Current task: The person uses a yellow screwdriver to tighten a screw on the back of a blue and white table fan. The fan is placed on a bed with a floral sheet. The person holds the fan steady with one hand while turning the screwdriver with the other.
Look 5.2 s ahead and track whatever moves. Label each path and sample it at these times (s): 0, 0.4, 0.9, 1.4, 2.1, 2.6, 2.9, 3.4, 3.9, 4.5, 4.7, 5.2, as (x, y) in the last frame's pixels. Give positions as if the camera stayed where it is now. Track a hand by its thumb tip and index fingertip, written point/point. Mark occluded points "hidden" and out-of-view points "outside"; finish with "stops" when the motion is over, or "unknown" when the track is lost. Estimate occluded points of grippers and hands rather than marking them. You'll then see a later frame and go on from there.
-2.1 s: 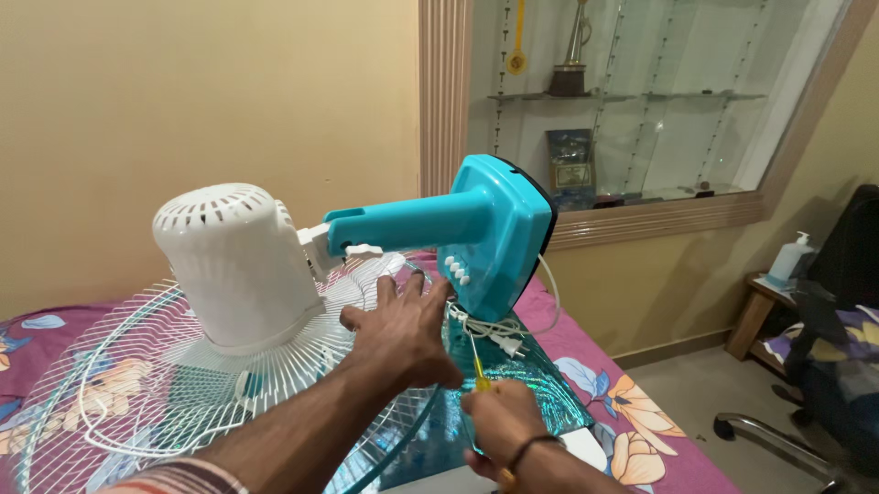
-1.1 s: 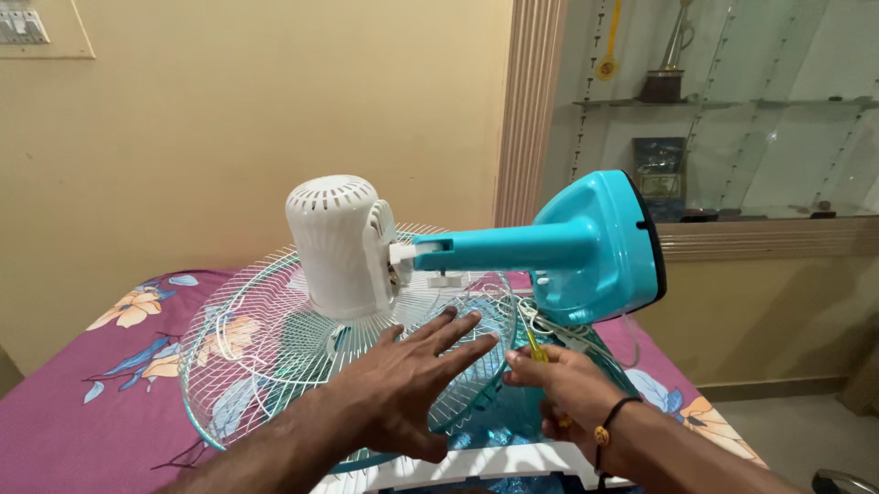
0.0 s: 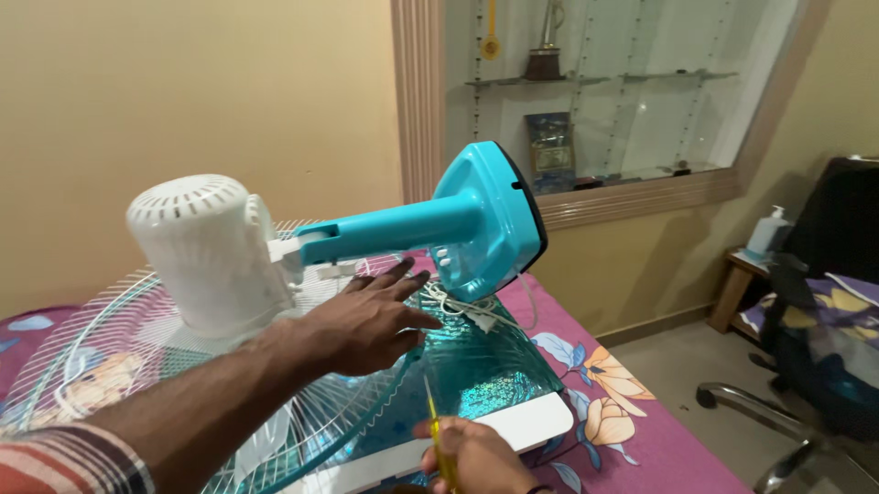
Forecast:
yellow screwdriver: (437, 431) (430, 423) (427, 407) (427, 409) (433, 400) (438, 382) (441, 375) (446, 378) (437, 382) (443, 381) (445, 379) (437, 382)
blue and white table fan: (286, 266) (297, 255) (293, 250) (290, 256) (295, 255) (294, 253) (298, 251) stops
left hand: (422, 344)/(441, 328) (422, 336)/(437, 342) (430, 329)/(439, 339) (425, 330)/(437, 338) (425, 318)/(440, 329) (432, 312)/(442, 317) (436, 307)/(447, 313) (431, 305)/(444, 312) (436, 312)/(448, 313) (432, 305)/(444, 312) (430, 304)/(445, 313) (441, 308)/(437, 303)
right hand: (441, 422)/(420, 435) (432, 424)/(419, 428) (429, 410)/(412, 412) (434, 413)/(415, 414) (438, 405)/(416, 402) (445, 384)/(420, 392) (436, 378)/(423, 387) (432, 384)/(441, 385) (441, 378)/(422, 392) (442, 375)/(434, 389) (450, 381)/(433, 392) (441, 378)/(429, 387)

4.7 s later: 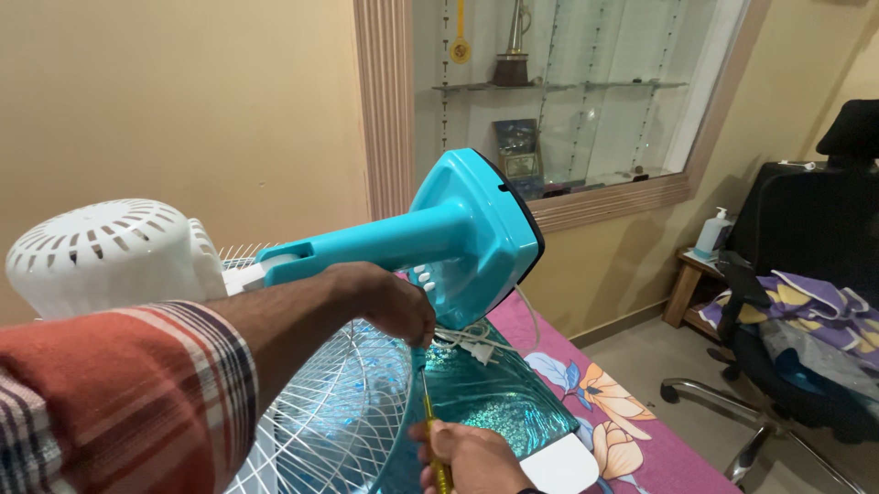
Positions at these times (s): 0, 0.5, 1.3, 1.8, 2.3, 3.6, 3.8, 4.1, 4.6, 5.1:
yellow screwdriver: (430, 423) (422, 428) (428, 432) (422, 432) (420, 427) (422, 439) (421, 440) (419, 435) (421, 430) (417, 425)
left hand: (411, 342)/(427, 348) (424, 345)/(416, 337) (420, 348)/(425, 348) (415, 346)/(404, 345) (417, 348)/(412, 341) (421, 351)/(417, 342) (420, 353)/(418, 346) (420, 348)/(421, 344) (416, 343)/(414, 337) (418, 336)/(403, 340)
right hand: (436, 425)/(416, 439) (426, 424)/(412, 435) (433, 425)/(413, 444) (420, 428)/(419, 436) (431, 430)/(406, 438) (432, 427)/(409, 430) (430, 430)/(406, 430) (432, 432)/(408, 426) (425, 421)/(400, 437) (406, 422)/(403, 432)

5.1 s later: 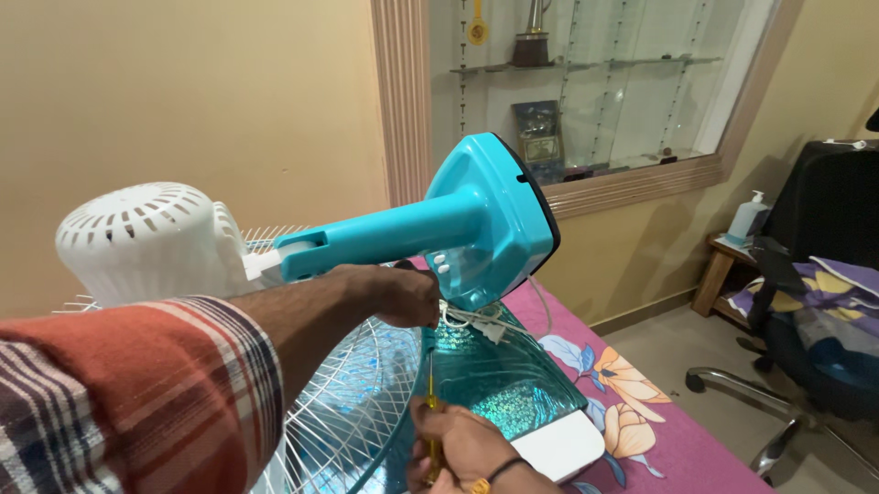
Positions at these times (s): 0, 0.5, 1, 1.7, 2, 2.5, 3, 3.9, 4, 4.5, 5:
left hand: (434, 319)/(420, 323) (426, 325)/(431, 320) (410, 334)/(420, 322) (413, 330)/(421, 323) (414, 330)/(423, 323) (416, 326)/(424, 323) stops
right hand: (422, 402)/(419, 412) (440, 409)/(416, 418) (431, 410)/(432, 412) (422, 397)/(429, 410) (434, 401)/(426, 409) (445, 407)/(420, 416) (438, 398)/(427, 413) (446, 405)/(419, 416) (438, 402)/(430, 413) (445, 405)/(418, 415) (449, 400)/(432, 414)

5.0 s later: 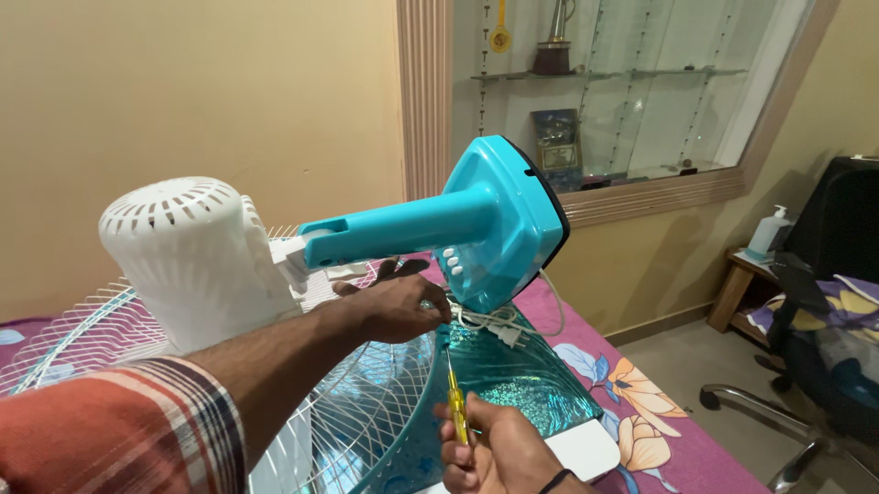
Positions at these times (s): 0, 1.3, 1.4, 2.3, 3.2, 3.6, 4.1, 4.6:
yellow screwdriver: (456, 402) (459, 400) (459, 400) (464, 393) (461, 394) (462, 384) (456, 395) (458, 395)
right hand: (463, 397)/(444, 411) (457, 394)/(446, 410) (465, 394)/(449, 406) (472, 387)/(449, 398) (468, 395)/(448, 404) (462, 383)/(457, 398) (463, 392)/(443, 398) (473, 394)/(444, 399)

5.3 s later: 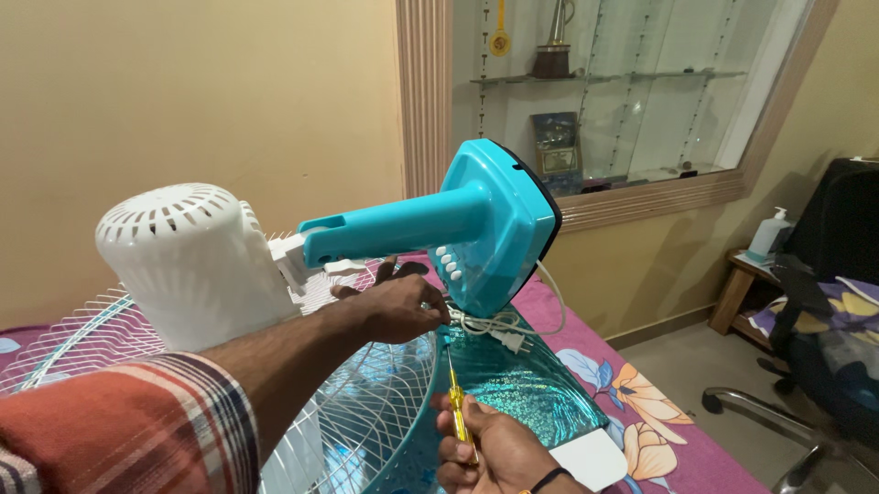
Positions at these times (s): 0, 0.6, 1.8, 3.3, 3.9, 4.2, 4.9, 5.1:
right hand: (472, 398)/(443, 406) (440, 386)/(444, 398) (460, 390)/(460, 407) (457, 403)/(452, 401) (466, 394)/(449, 402) stops

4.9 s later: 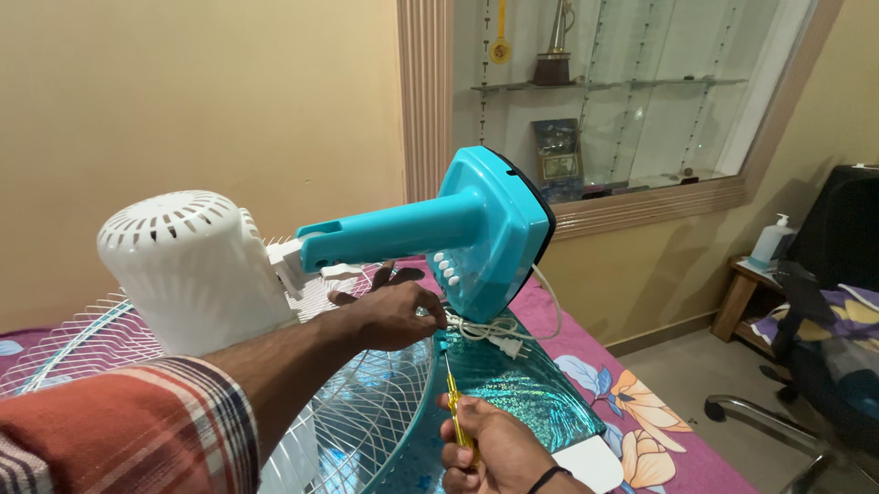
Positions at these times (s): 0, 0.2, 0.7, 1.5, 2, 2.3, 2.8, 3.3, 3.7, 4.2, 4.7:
right hand: (465, 402)/(444, 405) (460, 400)/(440, 404) (458, 405)/(443, 396) (457, 407)/(441, 396) (462, 400)/(444, 400) (451, 405)/(453, 413) (441, 402)/(446, 407) (458, 422)/(453, 423) (467, 408)/(452, 420) (444, 406)/(447, 414) (451, 410)/(442, 414)

